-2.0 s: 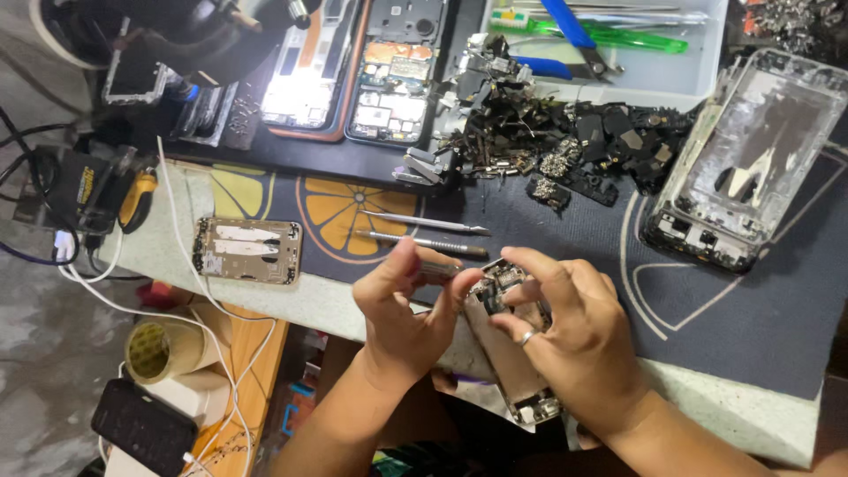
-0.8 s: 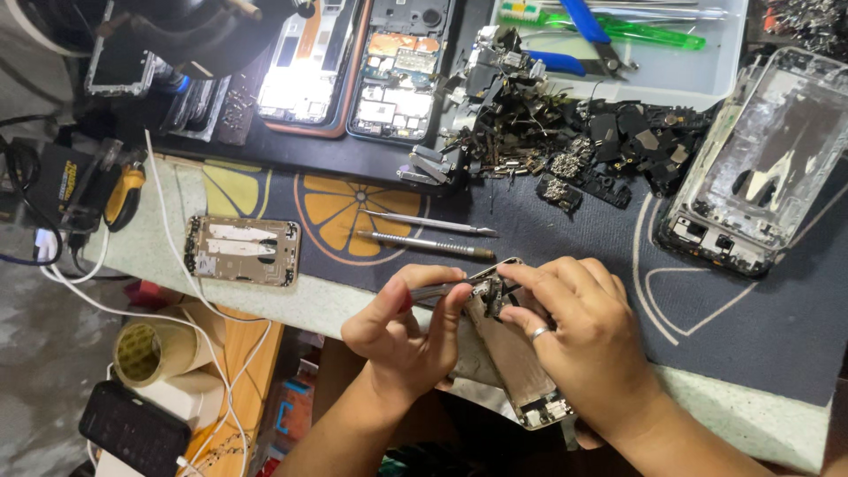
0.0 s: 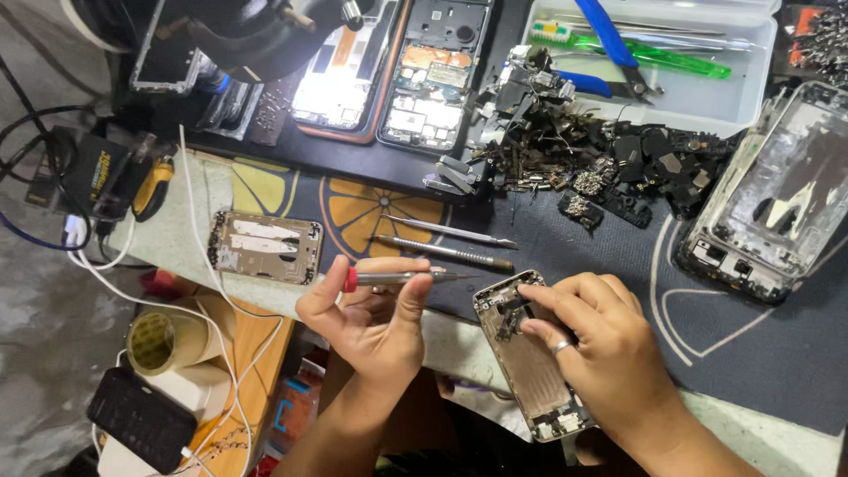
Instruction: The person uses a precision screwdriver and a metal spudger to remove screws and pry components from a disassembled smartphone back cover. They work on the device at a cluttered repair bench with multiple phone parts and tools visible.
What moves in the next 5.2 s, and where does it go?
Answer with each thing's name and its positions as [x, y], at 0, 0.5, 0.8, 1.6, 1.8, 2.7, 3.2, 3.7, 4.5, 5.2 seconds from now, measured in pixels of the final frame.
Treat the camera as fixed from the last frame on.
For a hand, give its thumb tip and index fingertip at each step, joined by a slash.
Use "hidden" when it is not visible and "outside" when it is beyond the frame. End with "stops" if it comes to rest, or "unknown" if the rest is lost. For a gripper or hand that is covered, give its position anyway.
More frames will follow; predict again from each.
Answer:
gold phone back cover: [533, 358] [530, 355] [531, 353] [551, 351] [551, 351] [551, 351] [542, 352] [540, 359] [549, 355] [549, 350]
red-capped precision screwdriver: [401, 277] [429, 287] [433, 283] [449, 287] [447, 283] [443, 281] [445, 281] [440, 276] stops
left hand: [422, 283]/[345, 262] [452, 292]/[389, 270] [453, 286]/[397, 261] [473, 292]/[415, 267] [470, 289]/[413, 267] [466, 292]/[404, 262] [468, 285]/[408, 259] [466, 281]/[408, 252] [465, 284]/[405, 252] [460, 285]/[395, 251]
right hand: [525, 328]/[526, 289] [516, 335]/[516, 299] [527, 334]/[529, 319] [638, 185]/[638, 170] [649, 170]/[660, 151] [614, 185]/[609, 143] [551, 313]/[529, 283] [533, 288]/[532, 281] [571, 323]/[581, 314] [557, 415]/[566, 348]

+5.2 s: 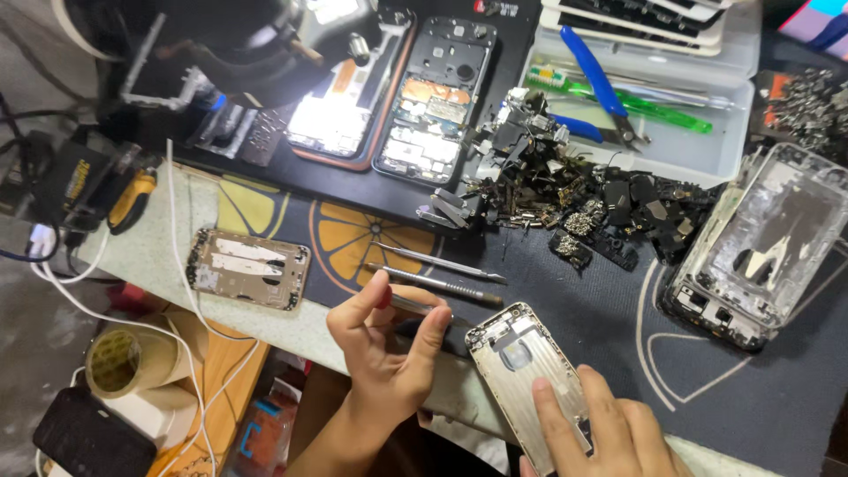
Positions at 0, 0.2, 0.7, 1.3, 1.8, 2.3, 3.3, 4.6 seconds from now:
red-capped precision screwdriver: [417, 306] [416, 309] [471, 317] [483, 316] [490, 320] [490, 315] [465, 307] [465, 313]
left hand: [441, 318]/[378, 282] [438, 319]/[375, 281] [489, 327]/[447, 290] [495, 327]/[469, 296] [504, 330]/[489, 302] [503, 323]/[487, 294] [475, 321]/[443, 282] [480, 325]/[449, 293]
right hand: [534, 452]/[544, 383] [544, 437]/[542, 388] [552, 420]/[545, 394] [549, 422]/[548, 391] [551, 422]/[545, 392] [547, 428]/[545, 390] [544, 423]/[545, 383] [551, 424]/[546, 378]

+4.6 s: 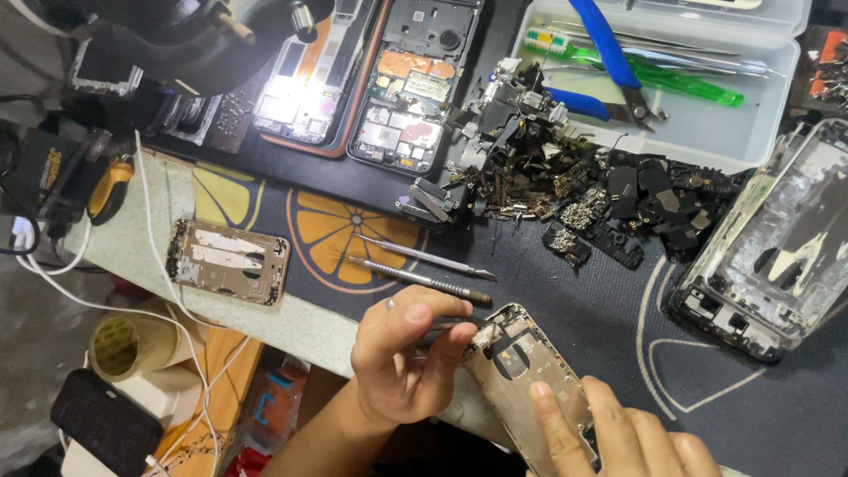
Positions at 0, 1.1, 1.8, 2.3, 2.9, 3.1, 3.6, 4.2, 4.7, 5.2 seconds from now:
gold phone back cover: [530, 387] [534, 389] [540, 387] [540, 386] [542, 379] [540, 370] [540, 364] [543, 373] [546, 369] [542, 362]
red-capped precision screwdriver: [445, 322] [494, 346] [534, 318] [557, 302] [725, 431] hidden hidden hidden hidden hidden
left hand: [467, 330]/[421, 306] [497, 339]/[445, 322] [531, 320]/[520, 301] [528, 321]/[534, 300] [537, 338]/[574, 331] [535, 332]/[552, 340] [530, 316]/[531, 318] [546, 318]/[536, 318] [537, 316]/[511, 316] [503, 303]/[444, 297]
right hand: [548, 427]/[545, 379] [537, 442]/[546, 377] [540, 426]/[550, 376] [531, 433]/[540, 374] [541, 376]/[576, 378] [545, 367]/[585, 391] [556, 378]/[566, 374] [557, 392]/[550, 363] [543, 441]/[553, 366] [549, 439]/[548, 360]

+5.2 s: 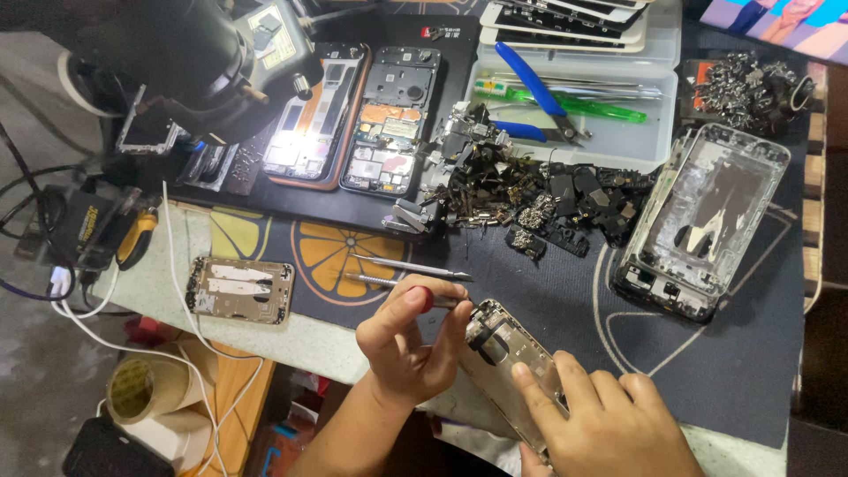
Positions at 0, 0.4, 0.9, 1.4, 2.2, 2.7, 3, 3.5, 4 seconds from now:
gold phone back cover: [517, 376] [519, 377] [509, 364] [511, 356] [505, 347] [499, 371] [502, 382] [498, 386] [489, 384]
red-capped precision screwdriver: [445, 302] [453, 296] [274, 285] [223, 309] [267, 345] [367, 353] [288, 361] stops
metal spudger with ribbed grip: [395, 285] [395, 285] [395, 285] [395, 285] [395, 285] [395, 285] [416, 298] [383, 288] [332, 343]
left hand: [466, 307]/[411, 293] [475, 308]/[424, 282] [319, 276]/[263, 249] [313, 264]/[281, 247] [365, 286]/[367, 279] [395, 310]/[404, 289] [399, 305]/[399, 296] [381, 286]/[374, 279] [343, 344]/[311, 334]
right hand: [533, 451]/[521, 373] [532, 446]/[526, 374] [548, 393]/[529, 366] [534, 428]/[526, 355] [522, 423]/[520, 346] [501, 407]/[520, 348] [524, 340]/[570, 370] [507, 339]/[521, 311] [468, 353]/[450, 334]

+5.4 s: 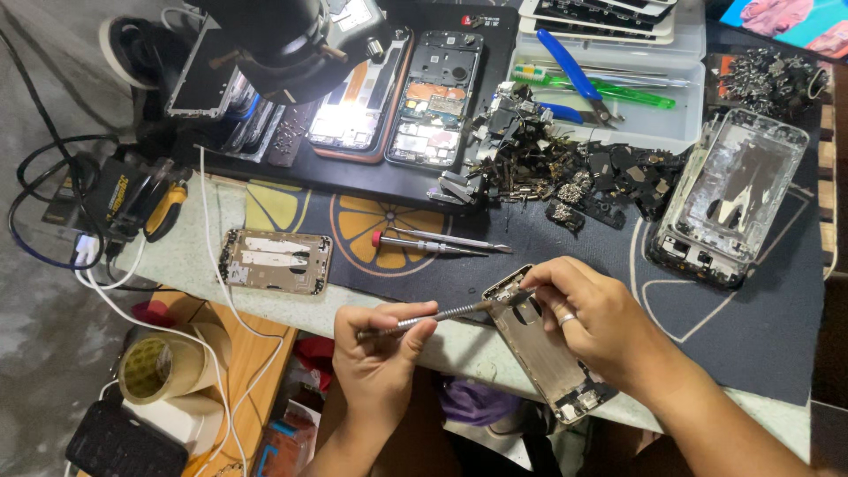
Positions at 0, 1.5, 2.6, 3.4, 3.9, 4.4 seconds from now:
metal spudger with ribbed grip: [427, 318] [448, 330] [451, 325] [463, 314] stops
left hand: [426, 327]/[389, 321] [440, 339]/[403, 341] [453, 335]/[415, 340] [435, 343]/[451, 307] [444, 334]/[457, 305] [446, 339]/[460, 307]

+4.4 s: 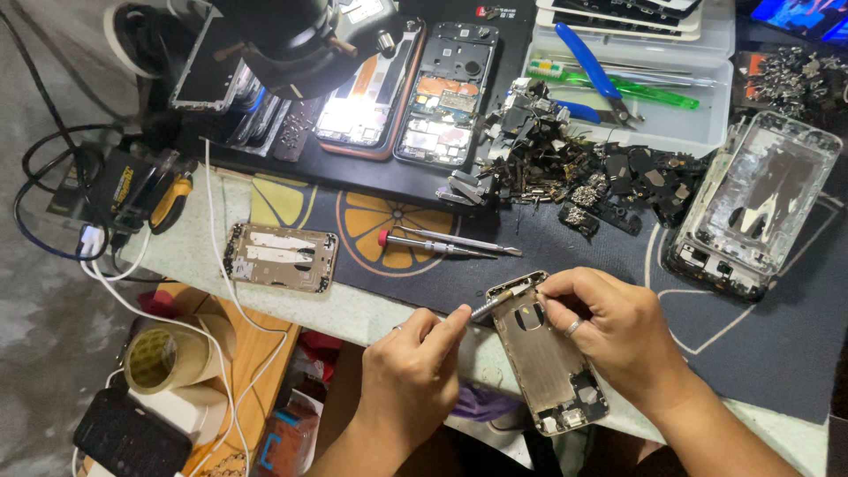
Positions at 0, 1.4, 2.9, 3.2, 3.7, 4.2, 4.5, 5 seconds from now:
gold phone back cover: [545, 354] [554, 327] [553, 334] [554, 333] [553, 336] [558, 339] [572, 330] [576, 342]
metal spudger with ribbed grip: [476, 314] [487, 326] [484, 330] [487, 327] [474, 327] [438, 309] [476, 278] [477, 296]
left hand: [451, 343]/[467, 311] [458, 365]/[466, 327] [455, 372]/[464, 331] [456, 370]/[465, 327] [448, 364]/[455, 327] [461, 334]/[438, 308] [503, 312]/[465, 291] [502, 313]/[470, 301]
right hand: [547, 307]/[548, 289] [535, 304]/[536, 277] [544, 294]/[546, 286] [539, 296]/[540, 283] [542, 303]/[518, 277] [520, 305]/[518, 286] [534, 292]/[542, 284] [597, 176]/[605, 166]

